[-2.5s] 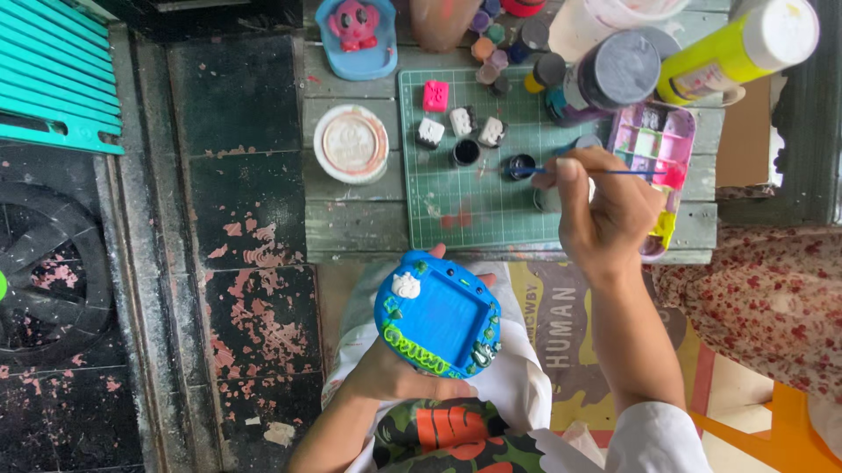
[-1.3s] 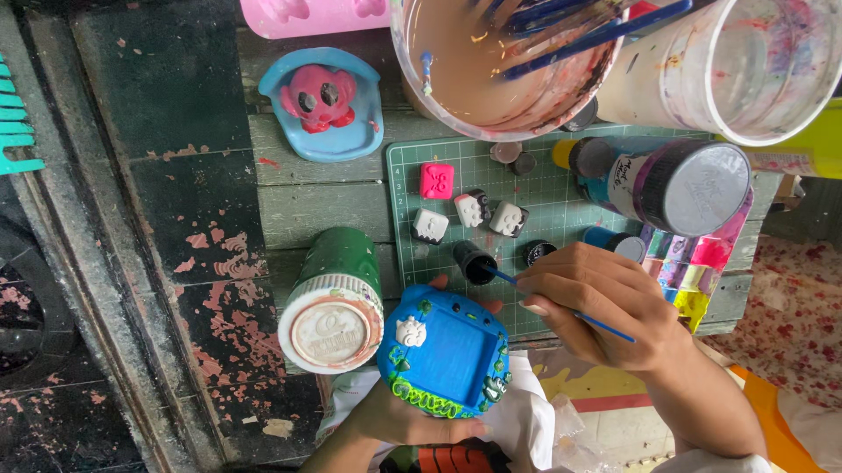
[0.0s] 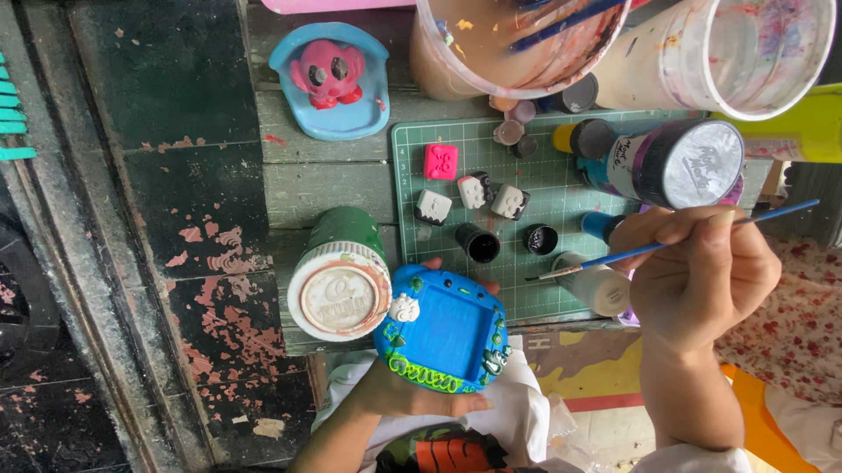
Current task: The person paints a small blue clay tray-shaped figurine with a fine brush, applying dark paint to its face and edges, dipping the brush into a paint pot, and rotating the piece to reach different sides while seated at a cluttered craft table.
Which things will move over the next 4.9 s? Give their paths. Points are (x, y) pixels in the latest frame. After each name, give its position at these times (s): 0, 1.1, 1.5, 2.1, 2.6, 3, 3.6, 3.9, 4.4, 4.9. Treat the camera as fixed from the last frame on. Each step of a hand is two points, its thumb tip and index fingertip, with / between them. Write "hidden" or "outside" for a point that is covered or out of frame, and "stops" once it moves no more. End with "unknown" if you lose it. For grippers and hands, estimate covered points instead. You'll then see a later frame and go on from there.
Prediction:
blue clay tray figurine: (442, 328) (459, 407) (476, 373) (480, 357) (475, 350) (472, 341) (482, 342) (485, 337) (485, 331) (482, 329)
fine blue paintbrush: (672, 242) (583, 364) (598, 329) (598, 316) (587, 310) (581, 299) (588, 322) (586, 321) (579, 313) (576, 308)
left hand: (476, 412)/(446, 271) outside/(463, 352) (506, 445)/(479, 324) (509, 428)/(483, 313) (501, 416)/(476, 309) (497, 406)/(476, 302) (518, 396)/(497, 315) (521, 391)/(504, 315) (519, 381)/(494, 299) (516, 381)/(504, 309)
right hand: (723, 226)/(670, 251) (582, 362)/(567, 362) (597, 325)/(583, 328) (597, 313)/(584, 318) (584, 305)/(574, 310) (576, 295)/(567, 300) (585, 323)/(575, 312) (578, 319)/(568, 309) (571, 308)/(564, 301) (567, 303)/(561, 297)

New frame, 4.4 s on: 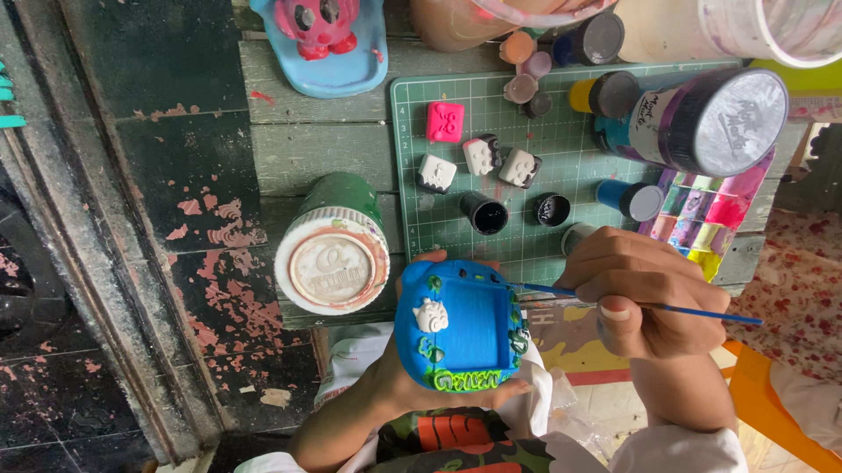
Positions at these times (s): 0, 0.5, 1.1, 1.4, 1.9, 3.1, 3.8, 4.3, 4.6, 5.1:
blue clay tray figurine: (460, 326) (457, 323) (463, 320) (464, 319) (463, 318) (461, 306) (462, 313) (467, 310) stops
fine blue paintbrush: (629, 302) (622, 292) (626, 287) (624, 286) (621, 285) (629, 276) (641, 277) (642, 272) (639, 266) (645, 265)
left hand: (513, 409)/(475, 276) (511, 405)/(491, 290) (516, 399)/(494, 286) (517, 397)/(500, 290) (515, 396)/(483, 270) (510, 393)/(485, 265) (512, 401)/(489, 276) (517, 395)/(488, 263) (519, 390)/(497, 267) (518, 387)/(480, 251)
right hand: (616, 294)/(597, 280) (606, 283)/(591, 272) (606, 281)/(595, 268) (605, 279)/(594, 268) (601, 271)/(592, 269) (606, 259)/(597, 257) (634, 269)/(609, 265) (638, 265)/(611, 261) (633, 259)/(609, 256) (645, 253)/(619, 255)

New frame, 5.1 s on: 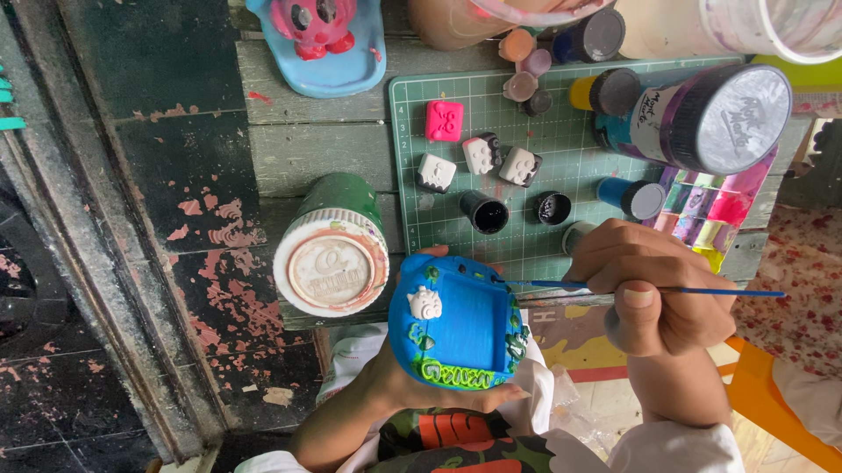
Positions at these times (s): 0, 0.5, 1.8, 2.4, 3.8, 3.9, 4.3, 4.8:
blue clay tray figurine: (457, 322) (454, 324) (483, 362) (515, 433) (537, 472) stops
fine blue paintbrush: (641, 288) (628, 286) (661, 306) (773, 405) (806, 368) (799, 367) (792, 366) (785, 367)
left hand: (508, 410)/(469, 265) (505, 415)/(491, 299) outside/(504, 294) outside/(509, 311) outside/(539, 326) outside/(539, 326) outside/(542, 330) outside/(545, 335)
right hand: (640, 277)/(613, 275) (626, 277)/(607, 276) (619, 278)/(633, 272) (709, 373)/(760, 377) (789, 362)/(768, 362) (782, 361)/(761, 361) (779, 359)/(759, 360) (770, 360)/(752, 357)

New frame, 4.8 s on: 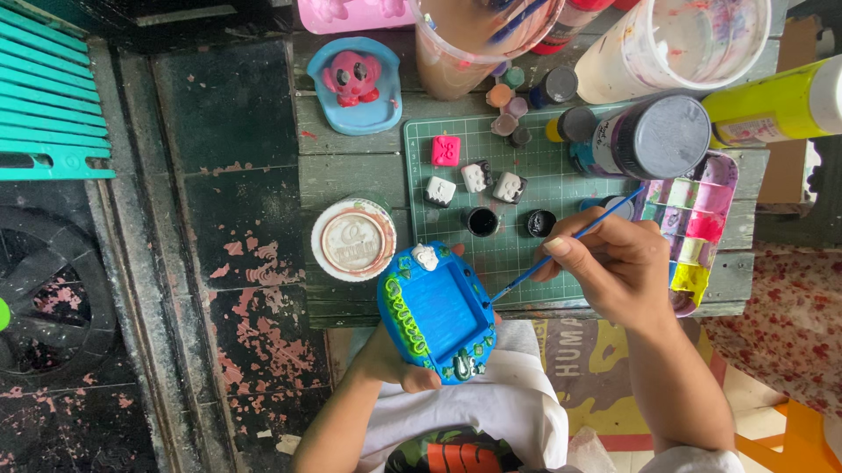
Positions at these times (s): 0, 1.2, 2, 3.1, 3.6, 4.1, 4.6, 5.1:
blue clay tray figurine: (437, 313) (436, 311) (448, 317) (455, 315) (454, 315) (455, 316) (460, 321) (463, 331)
fine blue paintbrush: (566, 246) (565, 245) (595, 248) (589, 265) (587, 263) (592, 266) (602, 281) (610, 291)
left hand: (431, 385)/(458, 256) (431, 381)/(457, 255) (403, 363)/(494, 270) (409, 354)/(498, 278) (407, 354)/(499, 278) (411, 355)/(498, 278) (415, 368)/(496, 283) (416, 379)/(469, 281)
right hand: (555, 240)/(553, 245) (554, 240)/(554, 245) (613, 235)/(591, 239) (594, 252)/(577, 270) (588, 253)/(573, 269) (594, 257)/(580, 272) (611, 283)/(584, 287) (611, 296)/(587, 298)

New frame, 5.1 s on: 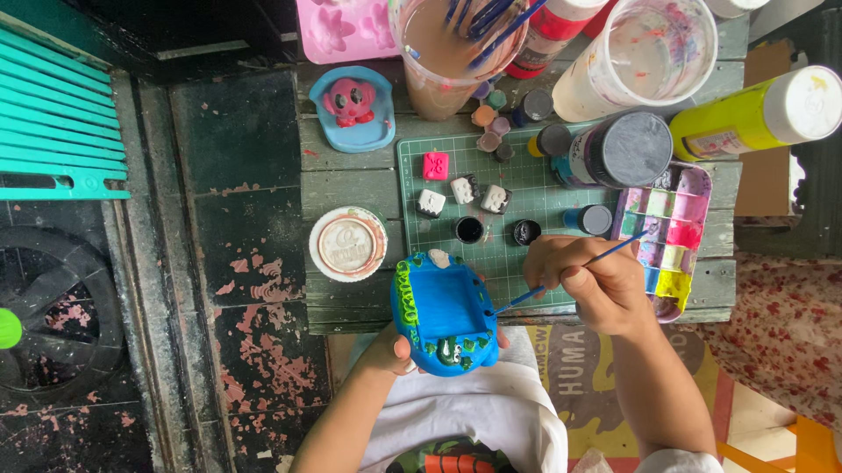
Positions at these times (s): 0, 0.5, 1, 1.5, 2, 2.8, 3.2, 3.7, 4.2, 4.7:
blue clay tray figurine: (445, 313) (444, 315) (447, 318) (446, 317) (446, 315) (445, 316) (445, 315) (445, 315) (446, 314) (446, 331)
fine blue paintbrush: (571, 272) (575, 272) (567, 268) (565, 267) (562, 265) (565, 267) (563, 266) (561, 267) (564, 267) (592, 268)
left hand: (400, 353)/(451, 271) (401, 356)/(477, 278) (405, 360)/(477, 280) (403, 358)/(479, 283) (403, 357)/(481, 281) (402, 356)/(482, 282) (401, 355)/(483, 284) (400, 355)/(484, 284) (398, 349)/(486, 285) (373, 321)/(483, 292)
right hand: (570, 274)/(554, 280) (569, 270)/(562, 272) (555, 267)/(550, 269) (553, 265)/(551, 269) (551, 262)/(546, 265) (556, 261)/(550, 265) (552, 263)/(548, 268) (552, 265)/(547, 269) (556, 265)/(551, 268) (611, 269)/(586, 271)

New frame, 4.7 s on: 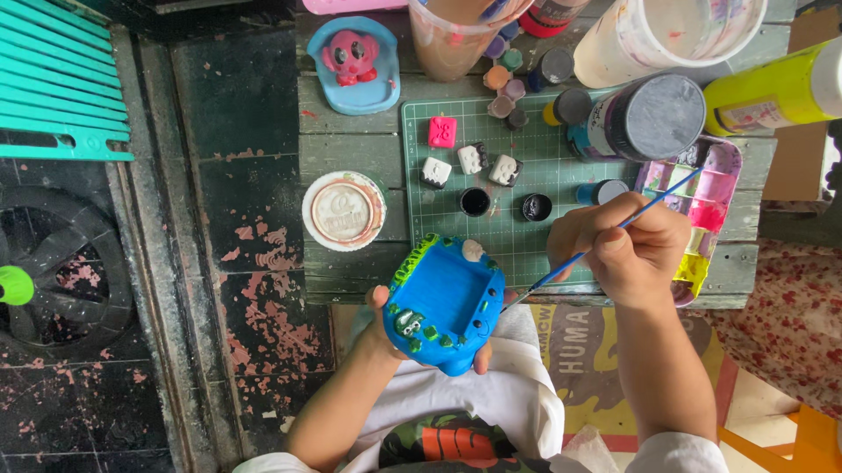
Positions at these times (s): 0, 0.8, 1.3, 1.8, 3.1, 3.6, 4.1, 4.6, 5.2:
blue clay tray figurine: (443, 304) (478, 302) (473, 297) (474, 297) (474, 299) (475, 298) (476, 298) (478, 306) outside
fine blue paintbrush: (599, 242) (592, 249) (584, 244) (583, 245) (591, 250) (590, 252) (590, 249) (620, 236) (654, 451)
left hand: (369, 291)/(484, 265) (406, 271)/(531, 291) (403, 263)/(531, 298) (403, 264)/(527, 294) (401, 263)/(523, 287) (403, 264)/(525, 296) (405, 264)/(524, 282) (415, 308)/(528, 292) outside/(465, 428)
right hand: (618, 243)/(593, 245) (589, 249)/(576, 254) (576, 244)/(566, 248) (576, 244)/(566, 249) (590, 250)/(576, 253) (582, 255)/(575, 258) (589, 248)/(575, 251) (640, 234)/(609, 243) (712, 468)/(666, 451)

